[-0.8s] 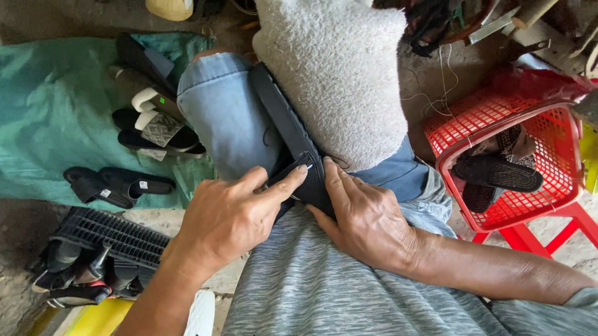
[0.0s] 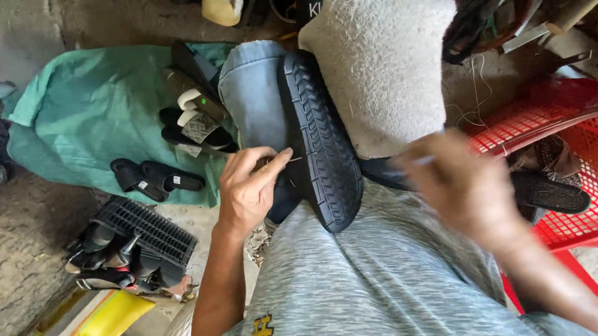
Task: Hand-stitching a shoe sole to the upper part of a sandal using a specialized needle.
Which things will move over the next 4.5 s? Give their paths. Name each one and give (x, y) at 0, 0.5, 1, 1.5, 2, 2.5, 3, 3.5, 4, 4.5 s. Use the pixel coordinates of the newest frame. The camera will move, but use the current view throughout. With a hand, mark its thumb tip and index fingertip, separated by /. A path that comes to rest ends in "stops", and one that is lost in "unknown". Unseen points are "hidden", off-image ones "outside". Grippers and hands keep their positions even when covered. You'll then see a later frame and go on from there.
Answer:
black slide sandal: (318, 145) (318, 145) (318, 145) (319, 141) (313, 133) (318, 139) (319, 142) (319, 142) (316, 140) (319, 146)
stitching awl needle: (276, 163) (289, 165) (296, 168) (299, 163) (278, 168) (243, 191) (243, 185) (288, 132) (279, 211) (283, 172)
black stitching thread: (307, 127) (307, 127) (307, 127) (307, 127) (307, 127) (307, 127) (307, 127) (308, 134) (309, 141) (310, 149)
left hand: (274, 159)/(290, 152) (288, 164)/(290, 159) (315, 171)/(292, 169) (317, 174)/(294, 163) (312, 183)/(264, 168) (274, 201)/(241, 195) (269, 172)/(272, 164) (294, 133)/(297, 129) (303, 199)/(292, 216) (291, 159)/(286, 163)
right hand: (407, 165)/(406, 157) (372, 150)/(365, 135) (376, 203)/(364, 201) (348, 179)/(336, 149) (357, 159)/(331, 151) (369, 173)/(355, 168) (425, 233)/(409, 239) (337, 192)/(353, 134) (337, 190)/(347, 141) (340, 192)/(367, 181)

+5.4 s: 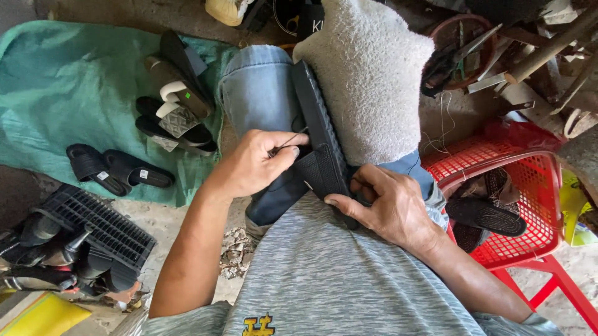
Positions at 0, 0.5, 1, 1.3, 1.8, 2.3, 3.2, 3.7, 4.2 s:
stitching awl needle: (280, 147) (276, 144) (203, 243) (234, 258) (284, 282) (275, 223) (294, 194) (306, 177) (305, 178)
black stitching thread: (308, 147) (297, 150) (278, 203) (297, 216) (325, 246) (305, 193) hidden hidden hidden
left hand: (293, 153)/(308, 143) (289, 156)/(300, 160) (238, 245)/(248, 232) (261, 262)/(273, 252) (314, 277)/(319, 275) (300, 213)/(296, 209) (300, 202)/(293, 199) (292, 197)/(313, 174) (292, 199)/(313, 172)
right hand: (331, 198)/(355, 190) (332, 198)/(355, 188) (370, 181)/(382, 190) (443, 189)/(441, 193) (403, 156)/(415, 144) (379, 201)/(373, 195) (337, 197)/(363, 190) stops

